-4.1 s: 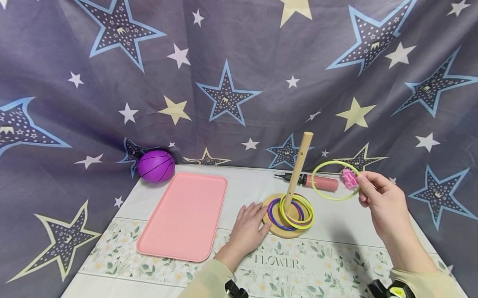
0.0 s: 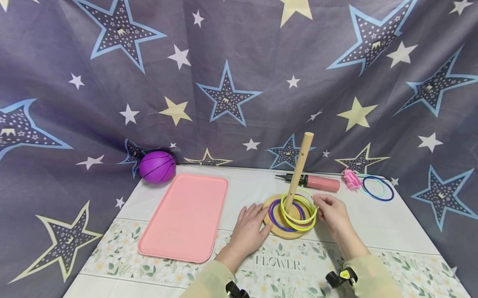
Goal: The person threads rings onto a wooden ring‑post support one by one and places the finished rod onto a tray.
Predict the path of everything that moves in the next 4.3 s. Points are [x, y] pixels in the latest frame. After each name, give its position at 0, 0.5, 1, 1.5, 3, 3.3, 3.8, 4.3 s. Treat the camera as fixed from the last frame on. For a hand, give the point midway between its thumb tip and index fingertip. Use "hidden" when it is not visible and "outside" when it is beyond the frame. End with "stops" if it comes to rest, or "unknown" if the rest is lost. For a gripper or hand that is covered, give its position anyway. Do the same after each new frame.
right hand: [307, 197] [309, 203] [333, 204] [362, 203] [376, 198] [380, 196] [379, 195] [372, 196]

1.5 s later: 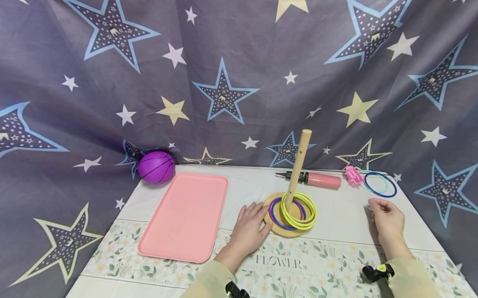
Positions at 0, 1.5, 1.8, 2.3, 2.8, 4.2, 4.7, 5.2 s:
dark blue plastic ring: [381, 185] [381, 185] [381, 183] [381, 184] [382, 188] [381, 205] [374, 212] [365, 209]
mint green plastic ring: [373, 182] [373, 182] [373, 182] [373, 182] [376, 184] [374, 201] [370, 210] [362, 216]
right hand: [363, 200] [378, 195] [383, 193] [382, 191] [375, 193] [365, 212] [358, 221] [357, 216]

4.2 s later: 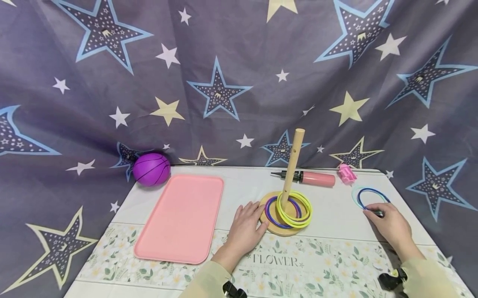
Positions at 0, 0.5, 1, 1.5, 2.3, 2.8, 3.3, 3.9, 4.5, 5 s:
dark blue plastic ring: [374, 201] [367, 208] [358, 206] [353, 199] [345, 177] [335, 163] [321, 150] [307, 141] [303, 148] [305, 154]
mint green plastic ring: [367, 198] [363, 206] [356, 212] stops
right hand: [359, 209] [352, 218] [352, 212] [360, 194] [358, 169] [348, 154] [335, 140] [320, 135] [315, 142] [317, 148]

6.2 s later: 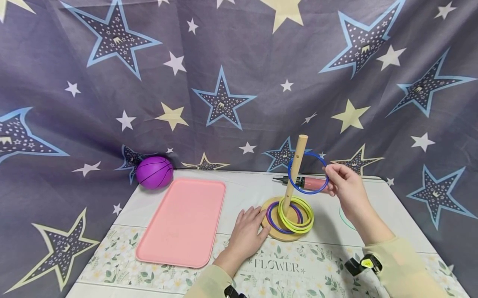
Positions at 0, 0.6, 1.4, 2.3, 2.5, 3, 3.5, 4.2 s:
dark blue plastic ring: [309, 172] [307, 182] [302, 194] [299, 210] stops
right hand: [318, 169] [316, 176] [311, 188] [306, 203] [306, 204] [316, 204] [330, 206] [339, 210]

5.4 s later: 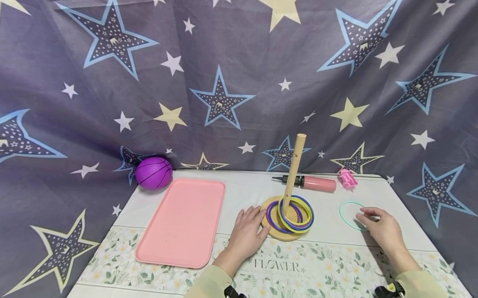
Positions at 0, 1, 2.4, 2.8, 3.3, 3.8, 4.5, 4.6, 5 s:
mint green plastic ring: [356, 216] [355, 216] [351, 217] [345, 206] [335, 200] [331, 196] [325, 180] [323, 176] [314, 164]
right hand: [354, 212] [365, 214] [356, 208] [348, 196] [340, 188] [335, 183] [330, 166] [329, 162] [321, 150]

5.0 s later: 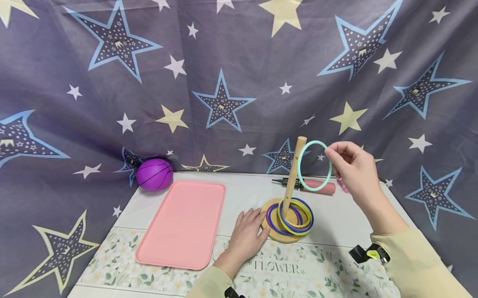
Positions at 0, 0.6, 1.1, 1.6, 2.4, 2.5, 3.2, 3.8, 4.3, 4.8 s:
mint green plastic ring: [314, 166] [305, 151] [301, 157] [301, 169] [301, 186] [301, 187] [300, 198] [298, 207] [298, 213] [297, 214]
right hand: [321, 152] [314, 141] [312, 149] [310, 161] [308, 177] [309, 179] [307, 188] [305, 196] [305, 202] [304, 206]

